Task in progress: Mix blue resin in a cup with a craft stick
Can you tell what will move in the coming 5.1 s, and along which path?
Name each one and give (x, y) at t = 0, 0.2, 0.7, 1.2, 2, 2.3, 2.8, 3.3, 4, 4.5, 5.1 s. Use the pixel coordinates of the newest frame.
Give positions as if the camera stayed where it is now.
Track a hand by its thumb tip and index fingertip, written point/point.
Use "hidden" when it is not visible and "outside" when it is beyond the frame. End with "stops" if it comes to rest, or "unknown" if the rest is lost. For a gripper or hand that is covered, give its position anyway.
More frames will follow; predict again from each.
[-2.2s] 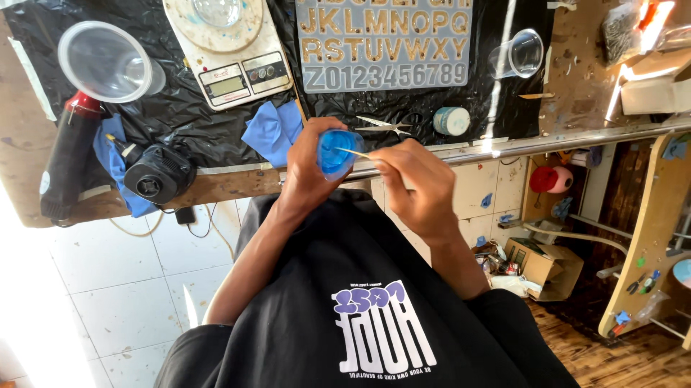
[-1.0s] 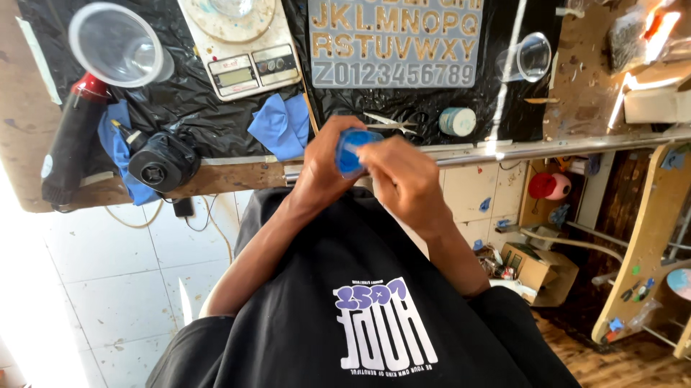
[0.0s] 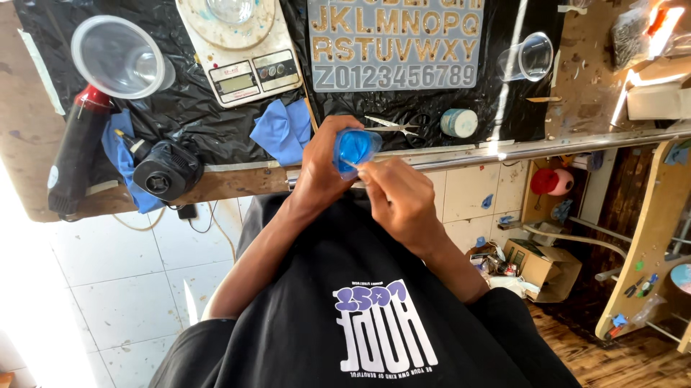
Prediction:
clear plastic cup of blue resin: (355, 150) (355, 151) (354, 151) (352, 161) (350, 152) (346, 151) (345, 139) (339, 130) (339, 136) (343, 139) (349, 135)
wooden craft stick: (351, 164) (358, 152) (360, 148) (353, 158) (347, 187) (360, 151) (342, 172) (356, 118) (339, 142) (358, 130) (353, 157)
left hand: (371, 154)/(358, 127) (372, 151)/(357, 125) (365, 149)/(354, 124) (365, 157)/(355, 136) (361, 170)/(353, 132) (359, 156)/(353, 126) (357, 140)/(343, 115) (353, 134)/(342, 104) (358, 146)/(348, 111) (365, 142)/(353, 113) (360, 144)/(357, 111)
right hand: (365, 167)/(360, 170) (371, 159)/(362, 162) (373, 153)/(365, 155) (362, 164)/(354, 165) (350, 197)/(348, 197) (364, 166)/(357, 161) (349, 180)/(341, 178) (371, 124)/(358, 124) (349, 146)/(336, 148) (367, 141)/(357, 141) (353, 160)/(345, 160)

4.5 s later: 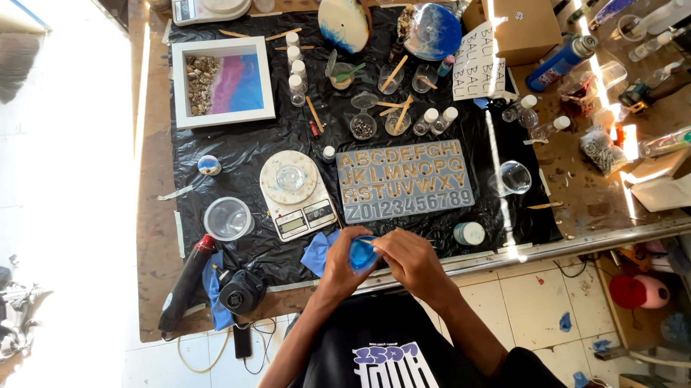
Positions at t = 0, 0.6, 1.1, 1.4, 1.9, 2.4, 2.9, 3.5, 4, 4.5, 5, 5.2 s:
wooden craft stick: (367, 241) (368, 261) (366, 238) (358, 261) (359, 246) (369, 250) (356, 239) (377, 239) (380, 246) (385, 253) (367, 263) (372, 243)
left hand: (380, 253)/(368, 233) (378, 256)/(371, 232) (379, 255)/(368, 232) (375, 257)/(367, 233) (378, 256)/(367, 232) (374, 254)/(363, 231) (375, 255)/(362, 230) (377, 274)/(378, 241) (375, 280)/(380, 248) (368, 271)/(368, 237) (379, 259)/(368, 231) (386, 260)/(372, 231)
right hand: (373, 248)/(369, 249) (367, 262)/(364, 264) (369, 242)/(365, 244) (362, 262)/(356, 268) (364, 249)/(359, 253) (369, 248)/(368, 256) (361, 242)/(360, 251) (386, 237)/(383, 240) (389, 248)/(381, 248) (398, 254)/(389, 253) (376, 267)/(368, 264) (379, 240)/(373, 242)

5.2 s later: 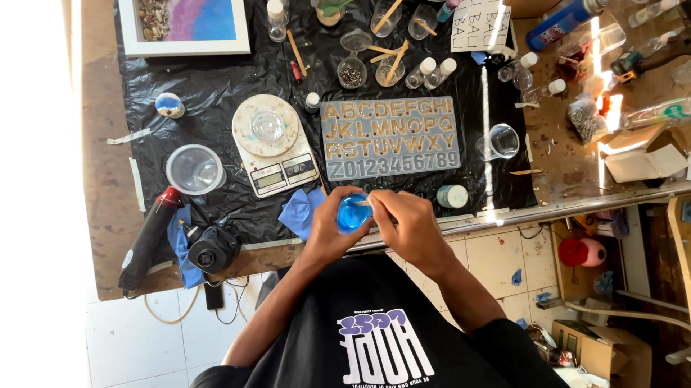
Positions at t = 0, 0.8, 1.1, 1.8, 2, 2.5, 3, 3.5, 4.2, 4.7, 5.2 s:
clear plastic cup of blue resin: (353, 213) (340, 202) (343, 204) (348, 210) (345, 215) (345, 210) (348, 211) (344, 207) (340, 206) (347, 210) (349, 211)
wooden craft stick: (363, 203) hidden hidden hidden (359, 219) (355, 220) (348, 220) (350, 225) (355, 223) (361, 212) (356, 220)
left hand: (373, 221)/(360, 190) (358, 230)/(364, 193) (361, 233)/(366, 193) (355, 227)/(363, 192) (353, 225)/(354, 193) (353, 207)/(344, 188) (359, 212)/(349, 191) (356, 202)/(341, 185) (352, 199)/(334, 183) (360, 210)/(347, 188) (363, 215)/(351, 192)
right hand: (371, 200)/(363, 202) (341, 220)/(348, 227) (340, 234)/(343, 238) (346, 233)/(350, 238) (364, 218)/(361, 229) (369, 224)/(360, 222) (357, 223)/(351, 223) (362, 230)/(353, 230) (361, 230)/(357, 230) (367, 215)/(363, 216) (359, 221)/(357, 224)

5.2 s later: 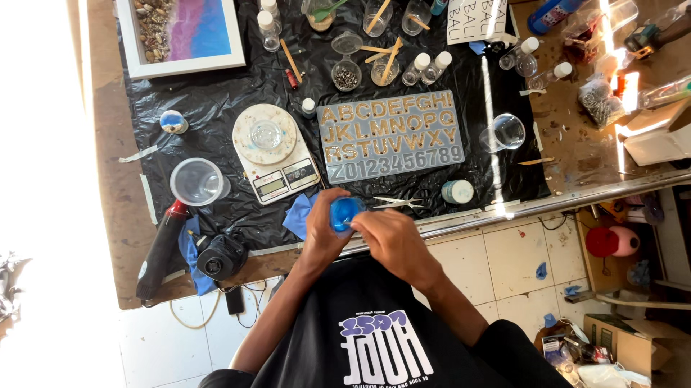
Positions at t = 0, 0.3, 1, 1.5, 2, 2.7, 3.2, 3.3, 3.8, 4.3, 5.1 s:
wooden craft stick: (349, 223) (356, 217) (355, 204) (355, 219) (356, 201) (340, 226) (344, 220) (349, 222) (358, 212) (353, 207) (343, 198)
right hand: (352, 224)/(350, 227) (361, 216)/(358, 220) (363, 210)/(361, 210) (360, 221)/(357, 220) (364, 205)/(360, 204) (345, 233)/(339, 232) (348, 226)/(341, 226) (354, 225)/(348, 226) (361, 209)/(361, 212) (357, 216)/(354, 217) (350, 202)/(342, 203)

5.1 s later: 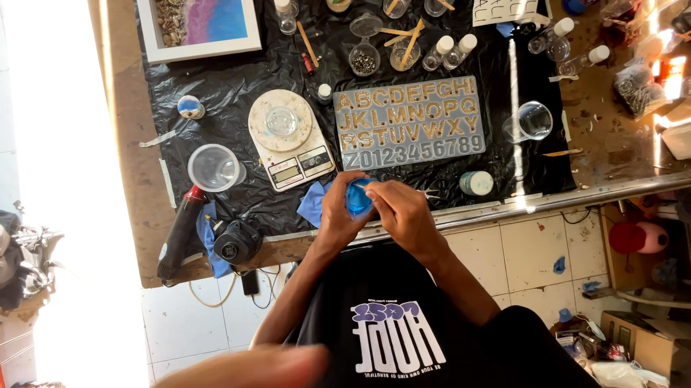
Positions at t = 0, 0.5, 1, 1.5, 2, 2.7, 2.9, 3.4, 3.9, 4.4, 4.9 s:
wooden craft stick: (361, 188) (362, 193) (370, 190) (363, 210) (360, 191) (401, 208) (400, 216) (376, 199) (377, 204) (376, 197) (372, 197)
right hand: (368, 192)/(360, 193) (366, 203)/(356, 202) (379, 196)/(370, 193) (365, 209)/(359, 210) (370, 197)/(359, 199) (433, 229)/(423, 226) (431, 236)/(420, 232) (393, 195)/(384, 196) (402, 208)/(392, 209) (398, 202)/(388, 199) (386, 203)/(380, 203)

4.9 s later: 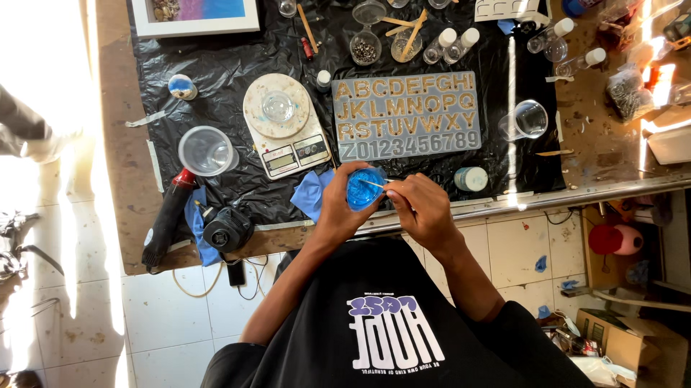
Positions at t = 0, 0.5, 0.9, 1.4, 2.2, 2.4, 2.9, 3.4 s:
clear plastic cup of blue resin: (364, 189) (364, 189) (363, 189) (363, 189) (369, 197) (369, 200) (365, 204) (370, 206)
wooden craft stick: (373, 184) (373, 183) (372, 182) (372, 181) (380, 192) (381, 195) (407, 204) (403, 211)
left hand: (383, 195)/(365, 164) (383, 194)/(366, 164) (382, 195)/(366, 164) (382, 195)/(364, 165) (387, 205)/(370, 175) (386, 207)/(370, 177) (381, 211)/(364, 183) (384, 210)/(371, 181)
right hand: (387, 191)/(380, 191) (390, 195)/(381, 190) (389, 192)/(380, 187) (389, 191)/(380, 187) (401, 202)/(390, 195) (402, 205)/(390, 198) (438, 197)/(421, 201) (430, 204)/(416, 209)

